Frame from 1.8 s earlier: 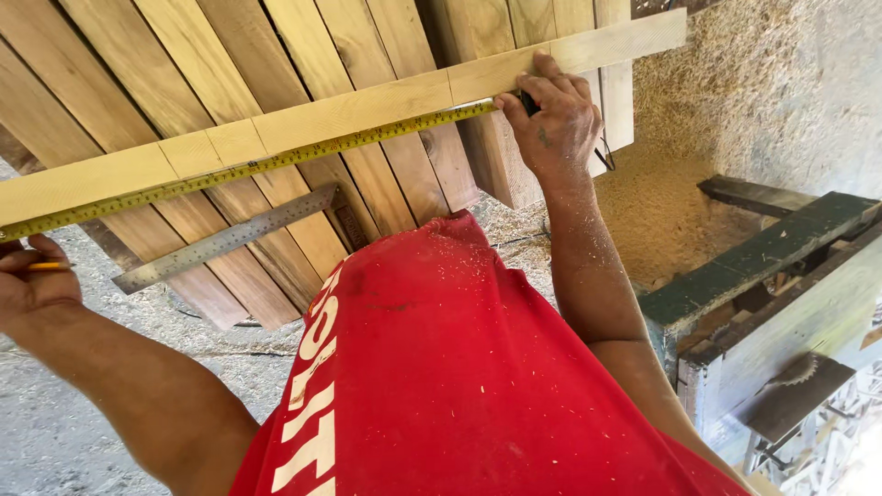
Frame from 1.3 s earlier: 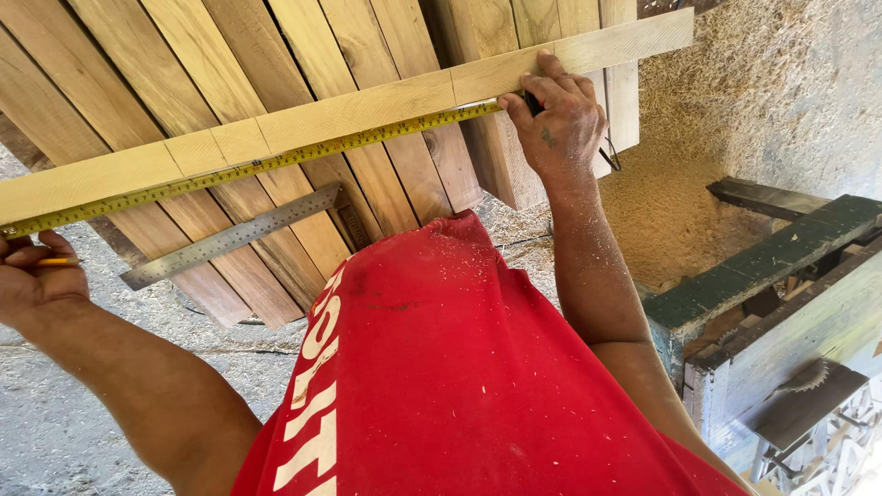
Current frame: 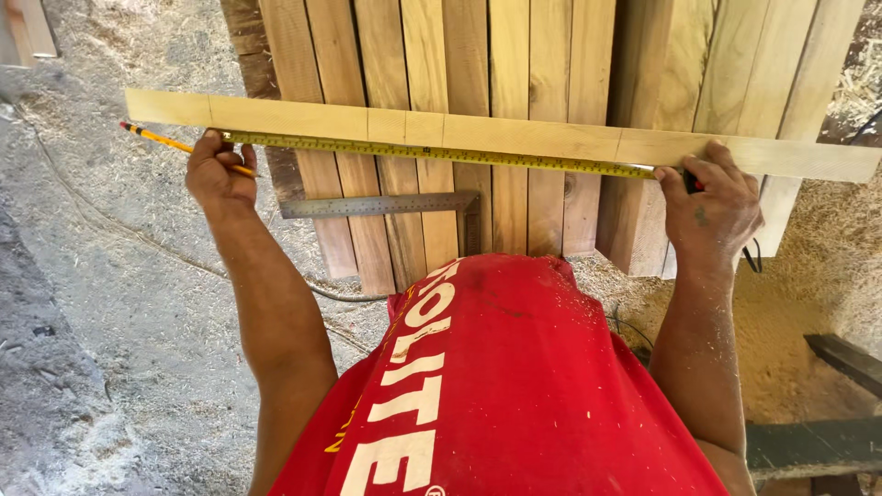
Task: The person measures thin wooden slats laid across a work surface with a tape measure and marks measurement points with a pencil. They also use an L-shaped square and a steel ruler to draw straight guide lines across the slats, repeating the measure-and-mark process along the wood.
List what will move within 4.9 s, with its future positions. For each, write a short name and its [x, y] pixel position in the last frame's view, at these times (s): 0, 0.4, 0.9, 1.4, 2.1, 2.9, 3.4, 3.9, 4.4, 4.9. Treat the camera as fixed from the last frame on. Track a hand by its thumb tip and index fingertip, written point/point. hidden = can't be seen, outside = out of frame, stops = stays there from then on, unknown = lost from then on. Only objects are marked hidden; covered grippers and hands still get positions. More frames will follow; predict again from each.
black and yellow tape measure: [692, 182] [688, 179] [684, 185] [685, 186] [678, 198] [697, 187] stops
yellow pencil with red eraser: [189, 149] [184, 149] [221, 169] [219, 169] [320, 160] [405, 153] [403, 153] stops
left hand: [211, 122]/[211, 116] [207, 122]/[208, 114] [198, 123]/[200, 120] [198, 131]/[202, 121] [356, 177]/[355, 170] [435, 157]/[435, 155] [434, 156]/[434, 155] [427, 160]/[425, 156] [424, 159]/[419, 156] [428, 155]/[427, 155]
right hand: [663, 184]/[684, 169] [656, 176]/[678, 162] [652, 174]/[679, 163] [648, 175]/[681, 163] [639, 202]/[674, 176] [670, 186]/[690, 174] [668, 184]/[690, 170] stops

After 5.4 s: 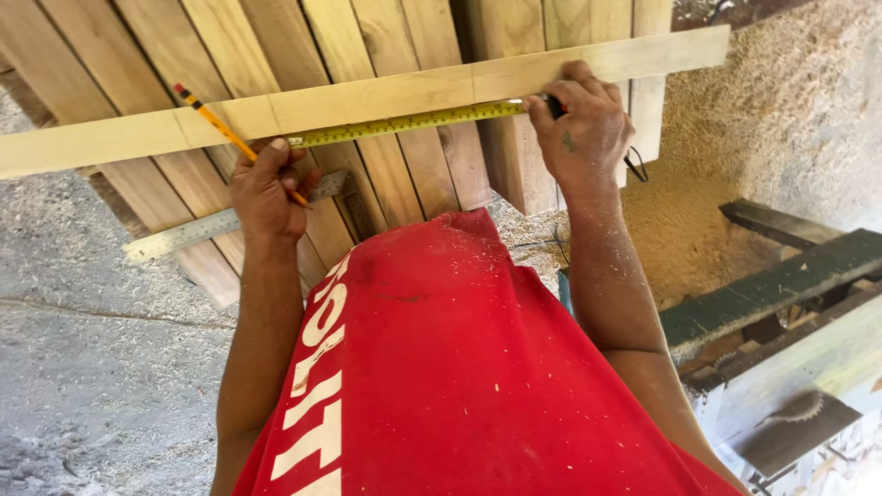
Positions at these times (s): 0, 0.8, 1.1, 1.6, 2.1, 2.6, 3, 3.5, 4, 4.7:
black and yellow tape measure: [554, 106] [554, 105] [555, 105] [552, 105] [536, 124] [443, 125] [447, 186] [442, 194] stops
yellow pencil with red eraser: [240, 145] [239, 147] [239, 146] [245, 146] [228, 164] [176, 161] [123, 221] [75, 277] [169, 203] [193, 157]
L-shaped steel try square: [225, 222] [225, 222] [225, 222] [225, 222] [225, 222] [225, 222] [225, 222] [211, 225] [328, 156] [359, 135]
left hand: [280, 143]/[277, 141] [276, 143]/[274, 142] [277, 143]/[275, 143] [279, 137]/[278, 137] [260, 153]/[260, 151] [215, 152]/[216, 149] [171, 221]/[162, 218] [116, 260]/[120, 262] [199, 191]/[207, 189] [226, 157]/[238, 157]
right hand: [529, 103]/[544, 96] [529, 101]/[545, 94] [527, 102]/[545, 94] [529, 104]/[543, 93] [514, 122]/[530, 106] [428, 130]/[448, 108] [419, 208]/[444, 162] [386, 200]/[404, 155] [435, 153]/[442, 163] [464, 132]/[467, 154]

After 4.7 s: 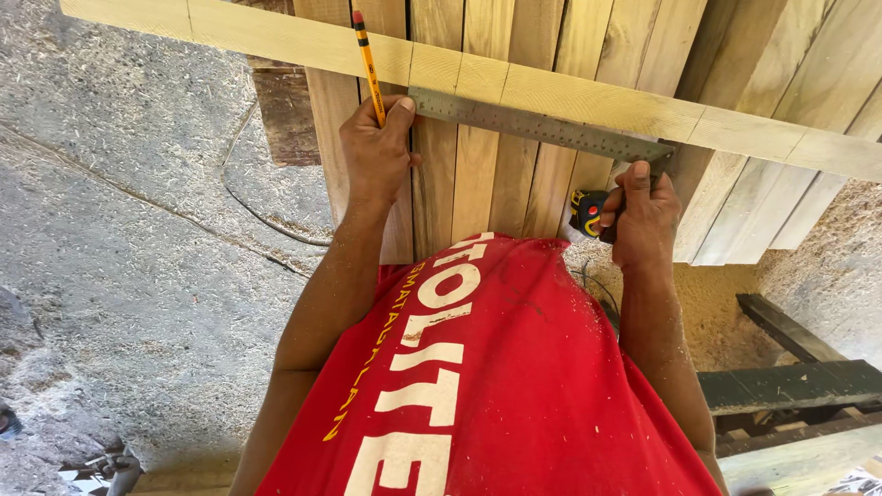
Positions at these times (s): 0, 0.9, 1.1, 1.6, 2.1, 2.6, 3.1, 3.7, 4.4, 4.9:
yellow pencil with red eraser: [375, 88] [373, 91] [372, 91] [372, 91] [373, 91] [377, 105] [451, 106] [450, 104] [428, 100] [417, 99]
L-shaped steel try square: [543, 128] [540, 128] [538, 128] [539, 126] [537, 127] [543, 133] [609, 147] [611, 145] [600, 143] [618, 145]
left hand: [408, 101]/[411, 104] [406, 102]/[410, 109] [406, 101]/[408, 109] [407, 102]/[409, 110] [407, 103]/[409, 109] [414, 114]/[415, 117] [482, 114]/[481, 118] [481, 115]/[480, 119] [457, 118]/[453, 125] [448, 117]/[442, 126]
right hand: [642, 162]/[624, 181] [638, 162]/[620, 183] [636, 160]/[619, 182] [637, 159]/[620, 180] [636, 159]/[619, 182] [643, 166]/[631, 183] [691, 174]/[675, 193] [690, 170]/[677, 196] [677, 171]/[664, 196] [674, 169]/[661, 199]

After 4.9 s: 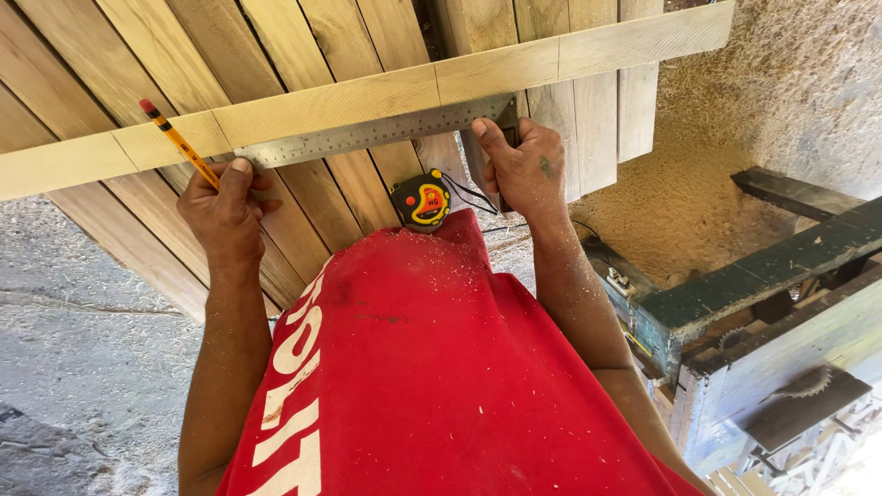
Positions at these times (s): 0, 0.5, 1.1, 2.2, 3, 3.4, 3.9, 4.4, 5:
black and yellow tape measure: [422, 201] [422, 201] [422, 201] [422, 201] [422, 201] [422, 201] [422, 201] [403, 193] [418, 202]
yellow pencil with red eraser: [196, 160] [192, 162] [192, 160] [196, 154] [196, 152] [194, 146] [130, 236] [85, 263] [39, 242]
L-shaped steel try square: [376, 132] [376, 133] [376, 130] [377, 125] [377, 125] [377, 120] [310, 179] [251, 185] [251, 185]
left hand: [240, 162]/[244, 171] [238, 164]/[242, 172] [236, 161]/[241, 171] [237, 152]/[243, 160] [237, 152]/[243, 162] [235, 143]/[240, 151] [173, 219]/[183, 223] [119, 254]/[115, 237] [41, 218]/[92, 193]
right hand: [478, 121]/[488, 154] [474, 121]/[488, 155] [475, 118]/[488, 153] [471, 112]/[487, 147] [473, 110]/[486, 144] [470, 107]/[487, 139] [408, 190]/[434, 168] [374, 206]/[386, 154] [392, 206]/[416, 168]

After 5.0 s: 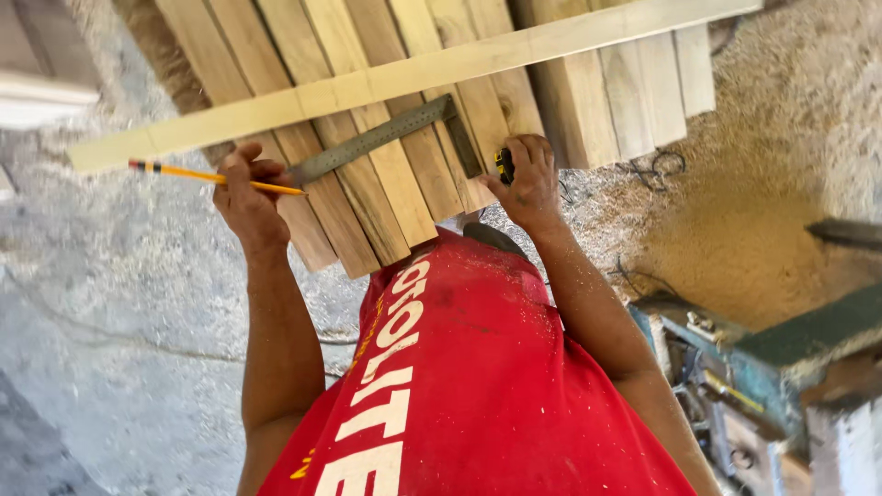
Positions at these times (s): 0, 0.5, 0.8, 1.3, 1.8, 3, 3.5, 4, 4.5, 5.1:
yellow pencil with red eraser: [218, 178] [282, 129] [214, 139] [364, 94] [370, 91] [272, 222] [302, 218] [371, 174] [370, 174] [362, 178]
L-shaped steel try square: [372, 139] [372, 139] [372, 139] [372, 139] [372, 139] [364, 147] [426, 141] [492, 89] [487, 91] [479, 94]
left hand: [227, 155]/[259, 149] [323, 97]/[328, 91] [227, 89]/[237, 79] [411, 75]/[402, 74] [416, 75]/[410, 80] [291, 211]/[265, 185] [313, 174]/[297, 167] [380, 133]/[375, 126] [378, 137]/[373, 132] [373, 136]/[369, 136]
right hand: [480, 177]/[504, 135] [465, 180]/[497, 128] [527, 109]/[541, 71] [504, 66]/[532, 7] [509, 79]/[533, 25] [434, 144]/[454, 110] [501, 124]/[504, 119] [581, 74]/[582, 88] [562, 77]/[567, 87] [556, 80]/[563, 88]

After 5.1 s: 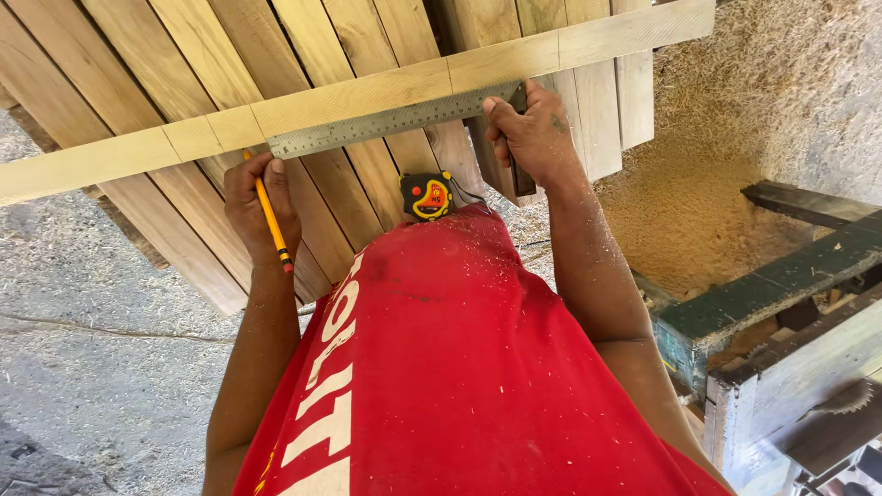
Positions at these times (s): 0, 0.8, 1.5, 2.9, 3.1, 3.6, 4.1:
yellow pencil with red eraser: [269, 211] [246, 137] [254, 134] [272, 124] [275, 124] [274, 125] [304, 225]
L-shaped steel try square: [397, 120] [428, 152] [427, 149] [424, 148] [424, 147] [422, 147] [404, 173]
left hand: [277, 161]/[273, 160] [305, 107]/[290, 114] [310, 107]/[298, 119] [329, 94]/[316, 106] [329, 97]/[318, 109] [333, 105]/[320, 118] [340, 211]/[332, 169]
right hand: [487, 101]/[496, 107] [496, 123]/[506, 67] [497, 122]/[504, 69] [493, 123]/[498, 69] [492, 123]/[497, 69] [492, 122]/[497, 69] [460, 151]/[453, 132]

